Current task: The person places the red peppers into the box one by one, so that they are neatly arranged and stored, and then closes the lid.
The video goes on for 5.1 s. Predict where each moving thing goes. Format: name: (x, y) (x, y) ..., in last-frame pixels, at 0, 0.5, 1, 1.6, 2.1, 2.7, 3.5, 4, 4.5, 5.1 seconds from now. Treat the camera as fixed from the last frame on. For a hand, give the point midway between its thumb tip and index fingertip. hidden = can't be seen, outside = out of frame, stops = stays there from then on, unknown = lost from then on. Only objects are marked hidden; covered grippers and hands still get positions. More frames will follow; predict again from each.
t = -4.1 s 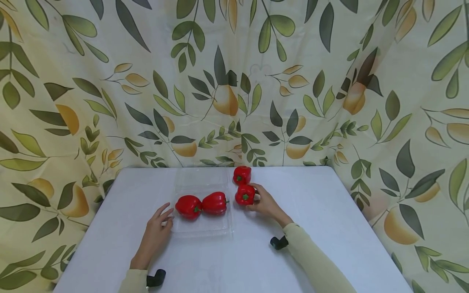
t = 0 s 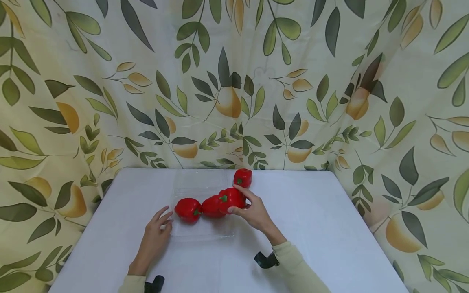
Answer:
red bell pepper: (232, 200) (225, 202) (217, 205) (210, 209) (201, 215) (192, 220) (190, 222) stops
right hand: (238, 195) (231, 199) (225, 202) (217, 205) (207, 213) (199, 218) (195, 221) stops

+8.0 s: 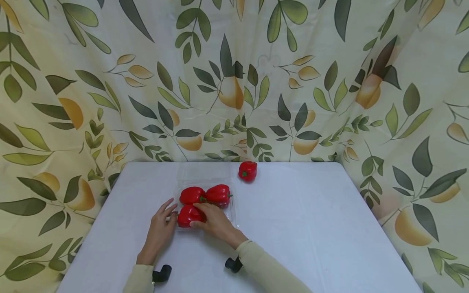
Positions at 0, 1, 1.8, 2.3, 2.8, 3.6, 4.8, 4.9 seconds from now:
right hand: (201, 214) (202, 216) (206, 209) (212, 206) (224, 197) (247, 189) (264, 177) (264, 176)

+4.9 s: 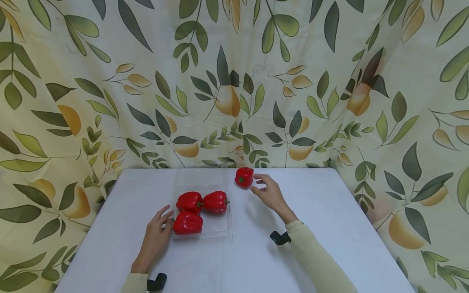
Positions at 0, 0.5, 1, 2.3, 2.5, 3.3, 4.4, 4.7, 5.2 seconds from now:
red bell pepper: (244, 177) (244, 177) (244, 177) (244, 176) (245, 176) (244, 175) (247, 186) (248, 188) (248, 192)
right hand: (260, 181) (260, 179) (258, 177) (254, 177) (254, 176) (253, 176) (257, 187) (260, 189) (260, 193)

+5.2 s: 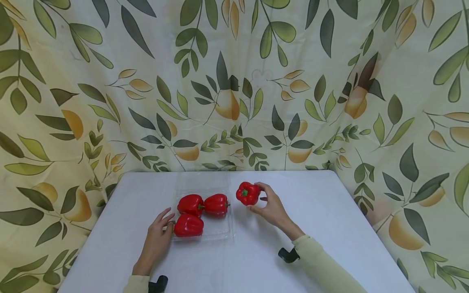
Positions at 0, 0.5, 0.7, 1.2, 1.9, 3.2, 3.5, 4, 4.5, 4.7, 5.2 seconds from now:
red bell pepper: (248, 194) (246, 197) (245, 198) (240, 203) (231, 208) (218, 215) (217, 217) stops
right hand: (259, 195) (258, 198) (256, 199) (250, 203) (238, 206) (225, 212) (223, 215) (223, 215) (222, 218) stops

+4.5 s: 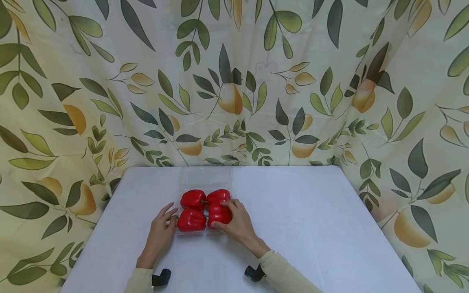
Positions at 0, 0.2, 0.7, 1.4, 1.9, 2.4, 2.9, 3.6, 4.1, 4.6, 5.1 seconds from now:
right hand: (225, 213) (225, 215) (224, 216) (226, 214) (235, 203) (241, 189) (241, 182) (244, 181) (244, 178) (242, 177) (241, 177)

